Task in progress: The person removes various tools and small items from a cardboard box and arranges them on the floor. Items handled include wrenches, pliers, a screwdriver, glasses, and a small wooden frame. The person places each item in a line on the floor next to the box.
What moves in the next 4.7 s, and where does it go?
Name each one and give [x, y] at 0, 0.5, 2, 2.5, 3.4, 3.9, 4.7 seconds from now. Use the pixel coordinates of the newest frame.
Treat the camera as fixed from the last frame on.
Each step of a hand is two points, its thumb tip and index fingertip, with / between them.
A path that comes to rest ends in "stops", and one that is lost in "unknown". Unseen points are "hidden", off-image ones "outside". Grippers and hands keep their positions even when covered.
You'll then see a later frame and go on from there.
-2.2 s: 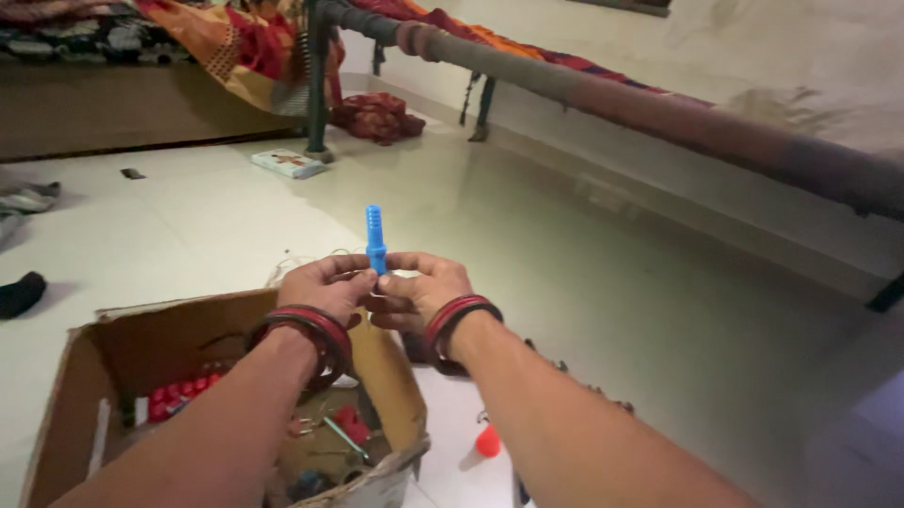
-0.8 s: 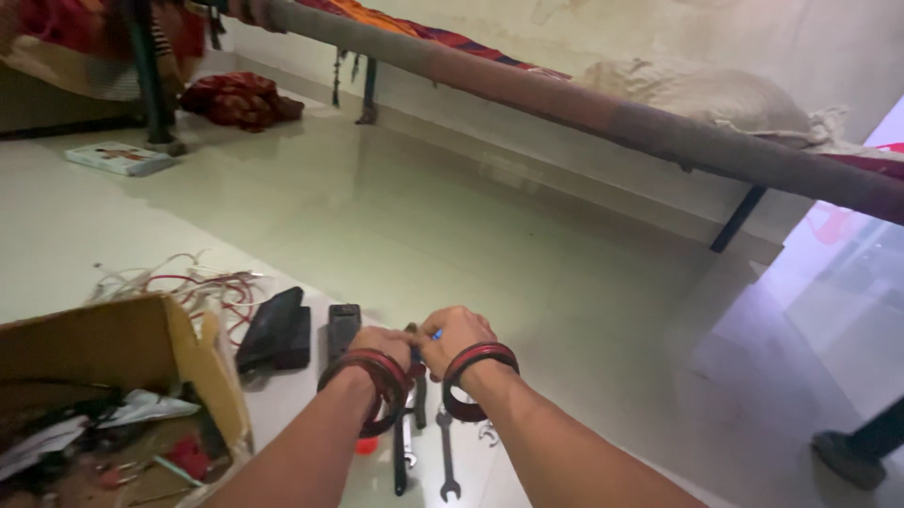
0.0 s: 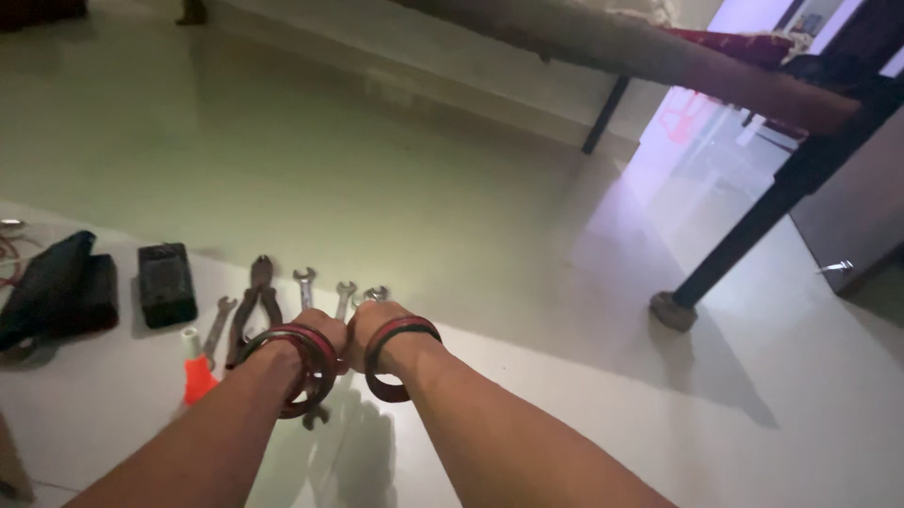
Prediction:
blue plastic hose connector: [323, 349] [350, 395] [352, 358] stops
left hand: [336, 364]/[334, 361] [350, 353]/[337, 370] outside outside outside outside outside
right hand: [349, 364]/[361, 352] [350, 378]/[356, 372] outside outside outside outside outside

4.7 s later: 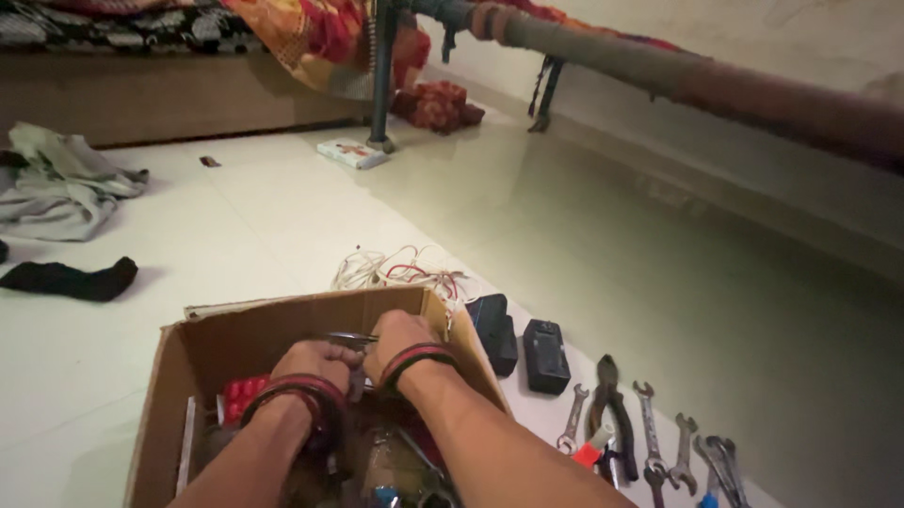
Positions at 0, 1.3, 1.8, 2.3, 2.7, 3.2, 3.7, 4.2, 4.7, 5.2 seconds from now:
black-framed eyeglasses: [352, 341] [389, 292] [371, 284] [360, 289] [402, 298] [498, 281] [601, 279] [723, 326] [763, 427] [798, 507]
left hand: [343, 367]/[355, 365] [380, 315]/[385, 300] [364, 305]/[353, 288] [345, 290]/[351, 300] [396, 319]/[395, 292] [482, 322]/[480, 288] [567, 329]/[551, 326] [682, 375]/[676, 362] [732, 463]/[723, 444] outside/[757, 507]
right hand: [370, 353]/[378, 346] [384, 333]/[379, 343] [375, 320]/[368, 334] [367, 299]/[362, 336] [401, 302]/[402, 313] [506, 305]/[507, 281] [613, 326]/[610, 315] [724, 375]/[727, 374] [763, 463]/[779, 469] outside

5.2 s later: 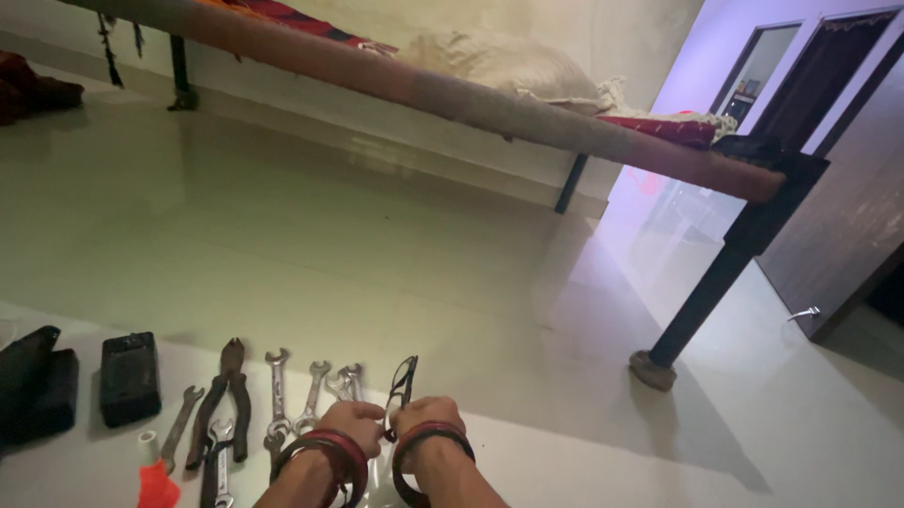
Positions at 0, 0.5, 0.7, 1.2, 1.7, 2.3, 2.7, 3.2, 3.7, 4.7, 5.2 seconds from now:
black-framed eyeglasses: [398, 399] [404, 414] [405, 414] [409, 392] [399, 413] [387, 437] stops
left hand: [378, 427]/[382, 414] [395, 466]/[396, 447] [394, 457]/[405, 434] [388, 404]/[394, 391] [330, 375]/[345, 361] [86, 361]/[110, 348] outside outside outside outside outside
right hand: [408, 447]/[400, 430] [409, 429]/[417, 438] [415, 429]/[422, 439] [407, 412]/[408, 416] [344, 380]/[336, 386] [84, 379]/[69, 366] outside outside outside outside outside

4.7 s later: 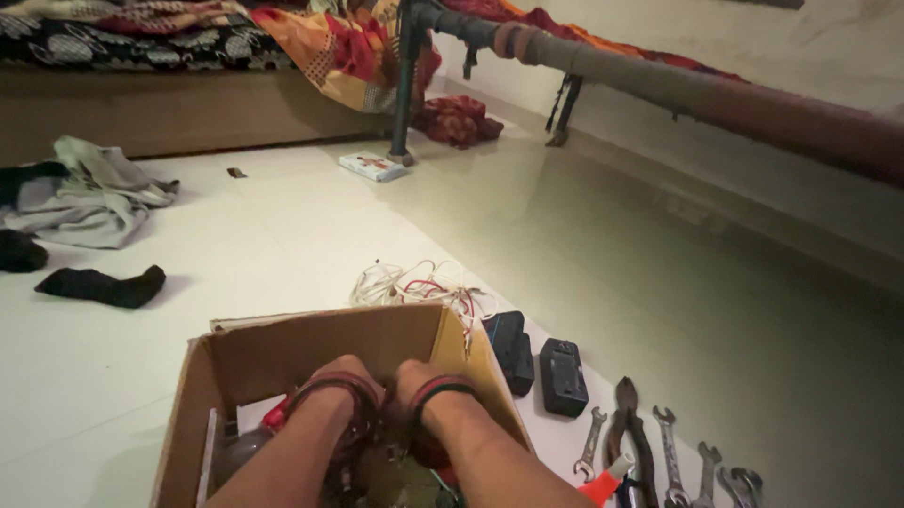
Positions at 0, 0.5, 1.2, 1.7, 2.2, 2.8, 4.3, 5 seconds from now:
metal tubular socket wrench: hidden hidden hidden hidden [376, 366] [386, 340] [587, 327] [700, 389]
left hand: [378, 393]/[361, 392] [387, 396]/[383, 393] [381, 427]/[372, 408] [381, 438]/[377, 417] [347, 408]/[351, 394] [365, 382]/[386, 366] [583, 363]/[574, 336] [699, 427]/[682, 407]
right hand: [389, 407]/[407, 394] [400, 401]/[406, 382] [410, 413]/[407, 408] [395, 417]/[394, 414] [381, 391]/[393, 352] [387, 348]/[398, 332] [593, 353]/[589, 330] [706, 413]/[695, 398]

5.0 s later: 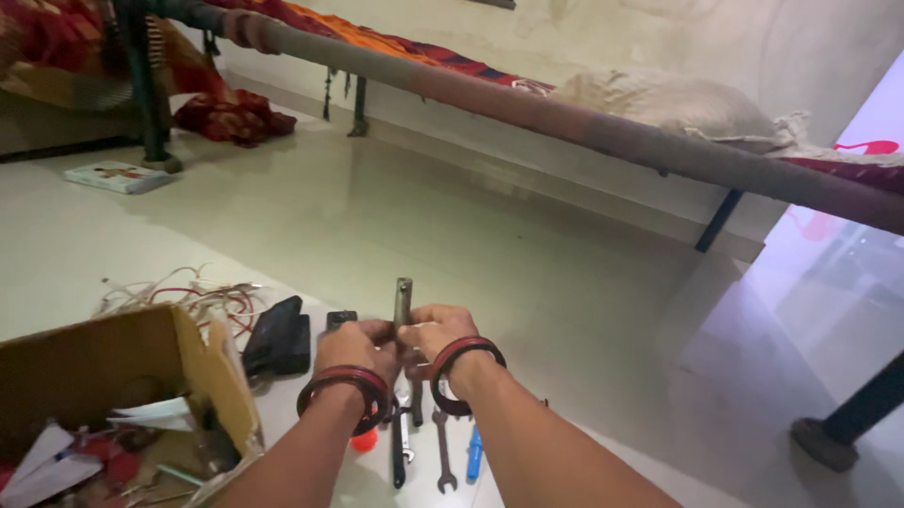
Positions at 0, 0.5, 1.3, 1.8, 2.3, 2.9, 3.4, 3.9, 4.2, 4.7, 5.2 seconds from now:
metal tubular socket wrench: [401, 316] [442, 359] [468, 416] [464, 430] [461, 443] stops
left hand: [396, 345]/[391, 334] [446, 367]/[446, 365] [473, 422]/[464, 423] [484, 442]/[471, 443] [471, 414]/[465, 419] [383, 344]/[397, 328] [253, 319]/[285, 312] [84, 352]/[125, 343] outside/[33, 388] outside outside/[34, 399]
right hand: [402, 332]/[400, 324] [446, 351]/[443, 367] [473, 391]/[480, 412] [483, 472]/[464, 424] [460, 386]/[472, 400] [419, 353]/[405, 325] [315, 328]/[287, 308] [154, 349]/[110, 339] [53, 384]/[6, 376] outside [67, 390]/[50, 396]

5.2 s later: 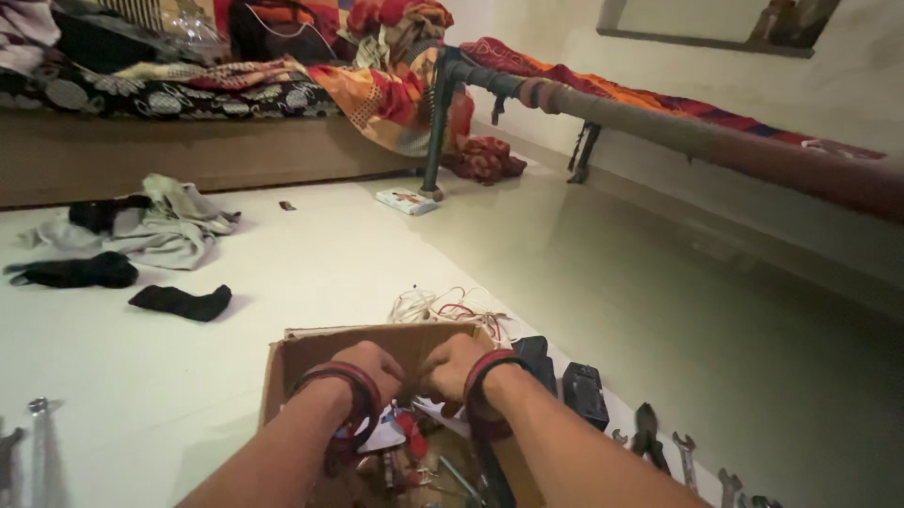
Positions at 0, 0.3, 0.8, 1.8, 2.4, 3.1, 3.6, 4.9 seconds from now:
spark plug: [390, 470] hidden hidden hidden hidden [403, 373] [393, 352] [621, 333]
left hand: [392, 383]/[403, 377] [408, 415]/[417, 412] [395, 433]/[387, 437] [387, 445]/[380, 439] [384, 448]/[380, 444] [391, 381]/[399, 367] [395, 375]/[395, 366] [608, 353]/[593, 346]
right hand: [431, 379]/[414, 378] [436, 417]/[431, 416] [412, 450]/[428, 435] [400, 447]/[418, 439] [399, 447]/[403, 442] [414, 355]/[415, 354] [405, 333]/[403, 335] [627, 356]/[615, 344]

